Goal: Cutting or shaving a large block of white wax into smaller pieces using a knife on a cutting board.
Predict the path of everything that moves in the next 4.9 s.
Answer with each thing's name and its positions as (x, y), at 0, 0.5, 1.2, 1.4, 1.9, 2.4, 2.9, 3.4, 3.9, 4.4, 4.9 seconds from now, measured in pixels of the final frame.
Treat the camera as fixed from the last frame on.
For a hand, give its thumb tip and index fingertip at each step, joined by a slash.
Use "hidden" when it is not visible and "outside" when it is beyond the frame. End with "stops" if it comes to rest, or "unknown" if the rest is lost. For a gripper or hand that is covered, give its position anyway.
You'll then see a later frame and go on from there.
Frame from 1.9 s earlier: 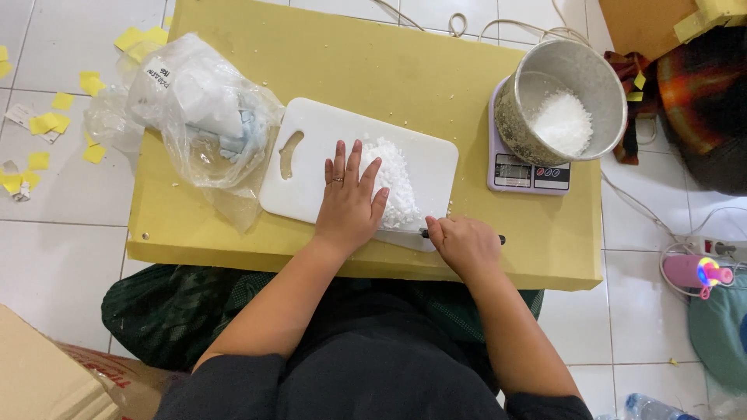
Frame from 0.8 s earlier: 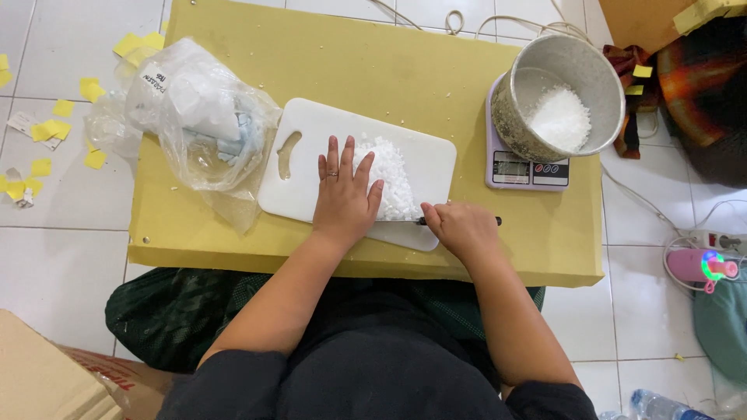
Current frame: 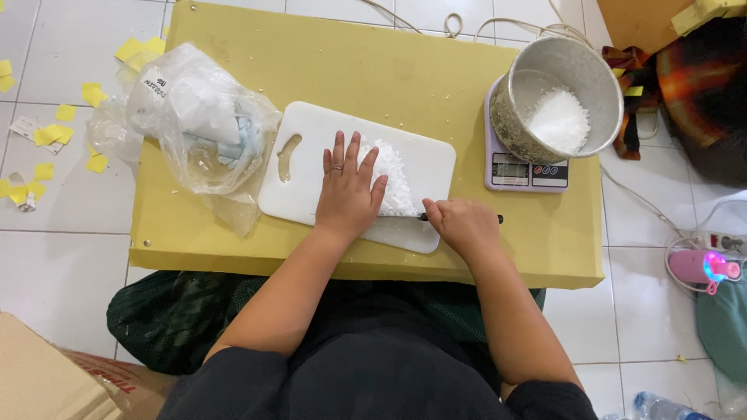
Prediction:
kitchen knife with red and black handle: (409, 216) (408, 218) (407, 211) (407, 212) (405, 208) (405, 199) (408, 203) (404, 198) stops
left hand: (385, 177)/(377, 153) (378, 171)/(370, 148) (374, 170)/(365, 149) (373, 172)/(365, 151) (373, 166)/(364, 147) (363, 163)/(356, 147) (359, 164)/(356, 149) (364, 162)/(357, 146) (359, 159)/(351, 144) (360, 165)/(354, 151) (366, 161)/(355, 144)
right hand: (424, 204)/(441, 219) (424, 204)/(440, 225) (421, 197)/(442, 211) (421, 198)/(441, 212) (422, 193)/(439, 206) (417, 181)/(440, 198) (415, 186)/(439, 203) (418, 182)/(435, 197) (415, 174)/(433, 190) (415, 188)/(438, 199) (415, 177)/(431, 195)

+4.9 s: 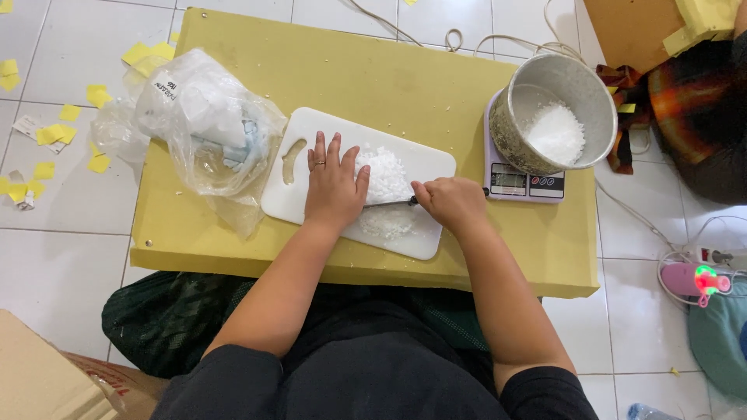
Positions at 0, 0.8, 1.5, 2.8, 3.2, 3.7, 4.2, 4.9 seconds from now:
left hand: (367, 167)/(356, 150) (365, 166)/(356, 152) (362, 166)/(354, 152) (371, 158)/(361, 141) (361, 154)/(355, 139) (358, 157)/(350, 138) (357, 168)/(347, 148) (351, 161)/(341, 146)

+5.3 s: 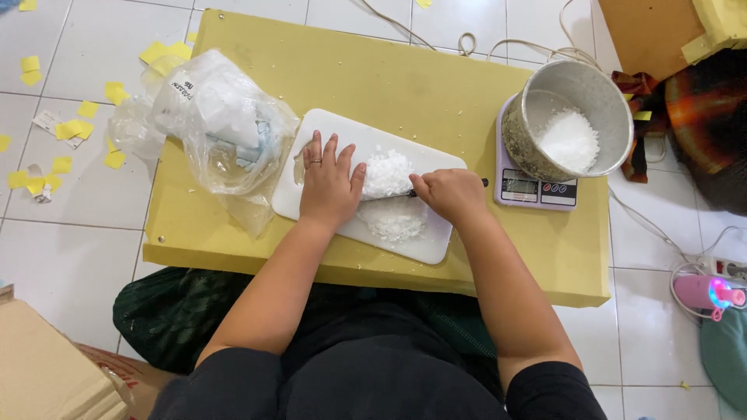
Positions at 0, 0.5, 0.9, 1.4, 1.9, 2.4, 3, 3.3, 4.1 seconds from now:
kitchen knife with red and black handle: (400, 195) (413, 185) (412, 188) (411, 186) (411, 179) (412, 179) (412, 178) (412, 165) (411, 164)
left hand: (365, 164)/(352, 149) (373, 149)/(364, 135) (377, 151)/(369, 138) (376, 146)/(366, 132) (368, 145)/(360, 134) (369, 141)/(360, 129) (381, 136)/(370, 123) (372, 132)/(364, 121) (368, 130)/(360, 120)
right hand: (413, 178)/(429, 190) (426, 166)/(445, 186) (427, 172)/(442, 190) (426, 168)/(437, 185) (424, 160)/(439, 175) (429, 162)/(444, 179) (429, 160)/(439, 179) (427, 147)/(443, 167) (424, 144)/(439, 163)

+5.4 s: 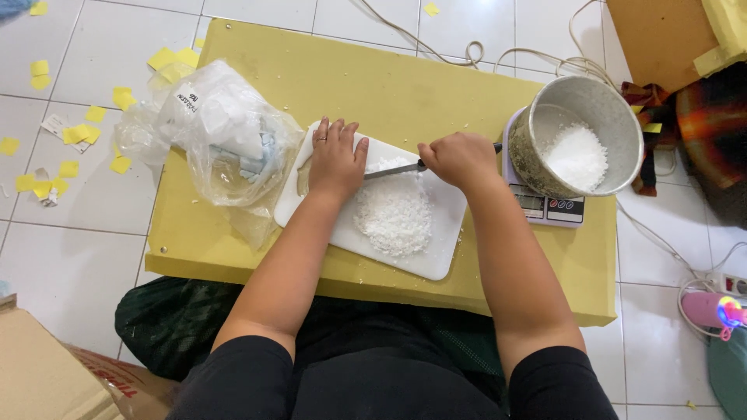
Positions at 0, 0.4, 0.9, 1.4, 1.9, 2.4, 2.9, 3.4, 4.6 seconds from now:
kitchen knife with red and black handle: (409, 168) (407, 168) (409, 175) (442, 177) (440, 206) (456, 208) (451, 218) (439, 223) (431, 257)
left hand: (367, 139)/(355, 127) (364, 140)/(355, 130) (365, 142)/(362, 138) (373, 170)/(362, 153) (400, 185)/(407, 172) (374, 192)/(368, 171) (371, 202)/(396, 194) (361, 208)/(382, 188) (378, 231)/(374, 224)
right hand: (424, 148)/(439, 165) (421, 149)/(438, 168) (421, 161)/(434, 176) (462, 199)/(469, 198) (458, 228)/(462, 225) (474, 238)/(478, 232) (469, 254)/(476, 238) (465, 265)/(466, 240) (455, 285)/(453, 265)

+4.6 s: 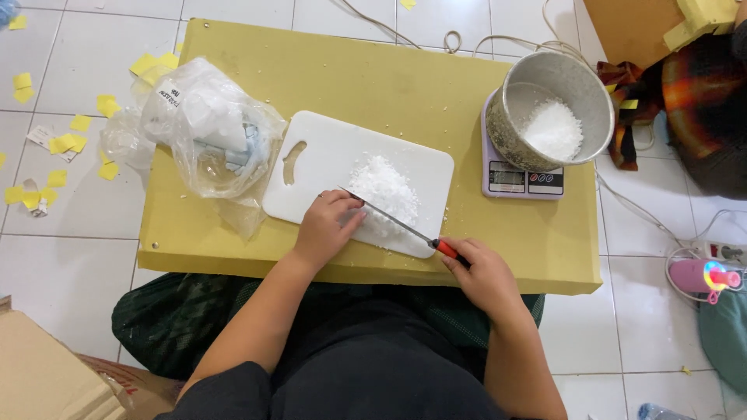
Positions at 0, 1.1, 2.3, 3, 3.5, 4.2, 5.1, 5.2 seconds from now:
kitchen knife with red and black handle: (418, 234) (414, 232) (409, 222) (407, 219) (406, 214) (416, 192) (424, 187) (418, 200)
left hand: (365, 212)/(361, 206) (319, 181)/(322, 177) (378, 183)/(370, 163) (373, 181)/(364, 161) (366, 177)/(359, 158) (346, 188)/(341, 168) (371, 176)/(379, 172) (366, 167)/(351, 164)
right hand: (443, 260)/(440, 241) (444, 246)/(441, 232) (421, 209)/(443, 228) (419, 207)/(440, 224) (417, 199)/(438, 217) (442, 198)/(432, 227) (449, 204)/(440, 221) (438, 203)/(440, 223)

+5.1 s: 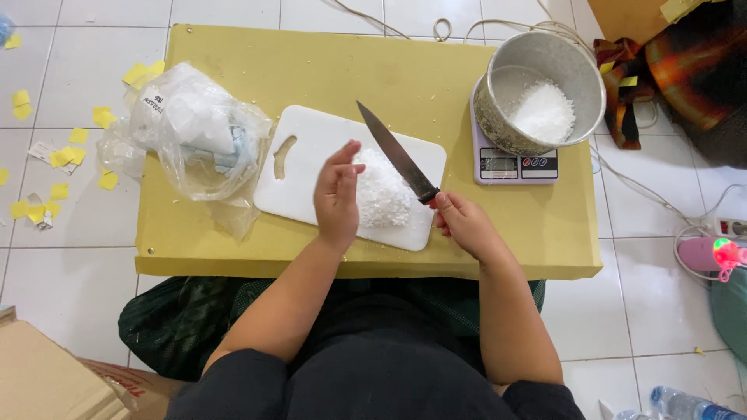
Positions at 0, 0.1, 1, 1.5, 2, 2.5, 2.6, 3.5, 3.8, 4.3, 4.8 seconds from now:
kitchen knife with red and black handle: (414, 177) (407, 191) (399, 214) (396, 219) (393, 221) (395, 210) stops
left hand: (355, 169)/(363, 165) (349, 161)/(333, 158) (376, 181)/(375, 151) (375, 186)/(375, 154) (370, 187)/(371, 157) (363, 180)/(361, 151) stops
right hand: (439, 193)/(432, 211) (427, 193)/(431, 213) (408, 205)/(435, 227) (406, 216)/(432, 229) (401, 219)/(428, 233) (398, 204)/(430, 216) (400, 200)/(430, 215) (398, 193)/(427, 214) (396, 197)/(426, 218) (397, 196)/(424, 215) (396, 200)/(427, 221)

